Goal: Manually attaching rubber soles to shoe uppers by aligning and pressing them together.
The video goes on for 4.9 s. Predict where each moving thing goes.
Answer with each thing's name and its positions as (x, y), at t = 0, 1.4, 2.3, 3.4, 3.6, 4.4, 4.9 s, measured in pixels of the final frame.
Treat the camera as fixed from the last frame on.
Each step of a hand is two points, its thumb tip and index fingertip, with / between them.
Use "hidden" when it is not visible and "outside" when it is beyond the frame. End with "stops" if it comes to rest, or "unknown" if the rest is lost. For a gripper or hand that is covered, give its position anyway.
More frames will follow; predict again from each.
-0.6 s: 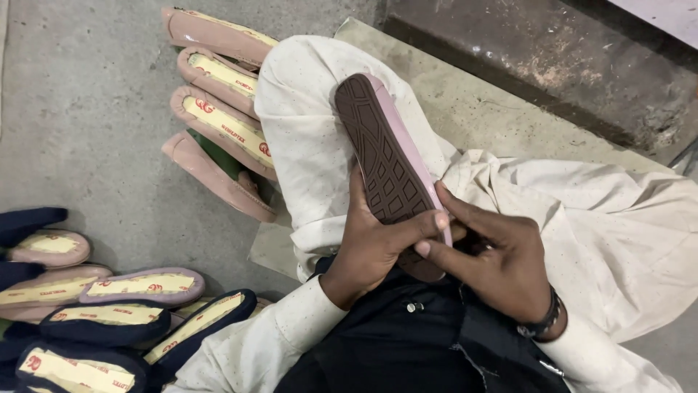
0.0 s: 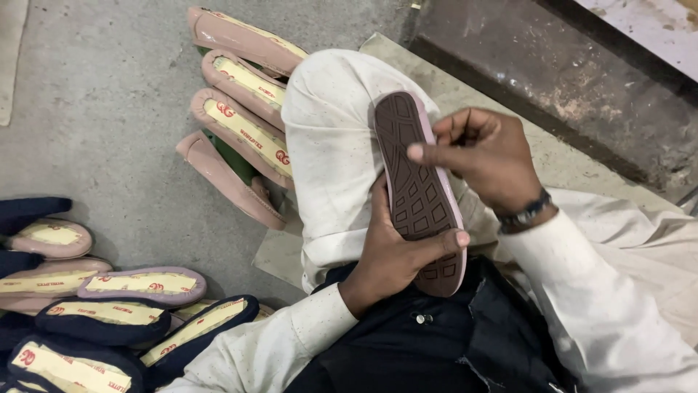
pink shoe with brown rubber sole: (421, 192) (439, 205) (468, 231) (546, 227) (532, 211) (539, 171) (547, 223)
left hand: (463, 234)/(408, 163) (445, 223)/(433, 148) (483, 210)/(483, 187) (558, 144)/(530, 185) (549, 146)/(526, 170) (572, 110)/(524, 77) (553, 230)/(566, 188)
right hand: (414, 153)/(434, 134) (451, 233)/(466, 217) (468, 221)/(488, 214) (661, 138)/(546, 137) (608, 153)/(542, 173) (481, 264)/(547, 173) (656, 184)/(633, 131)

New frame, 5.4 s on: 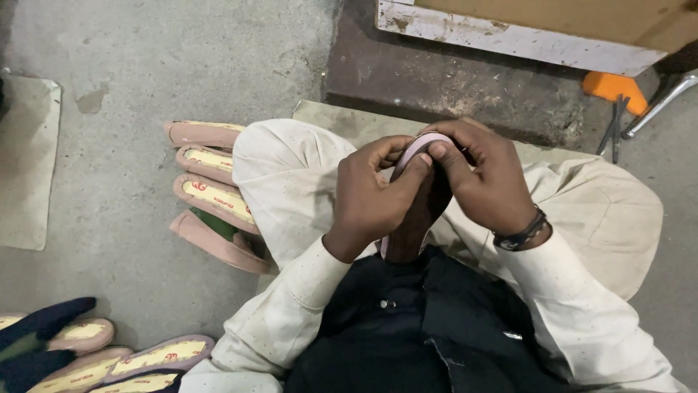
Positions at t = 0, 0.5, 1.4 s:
pink shoe with brown rubber sole: (419, 202) (383, 201) (63, 133)
left hand: (427, 154)/(424, 141) (389, 179)/(383, 160) (67, 146)/(56, 155)
right hand: (431, 143)/(420, 132) (404, 170)/(393, 149) (298, 202)/(299, 182)

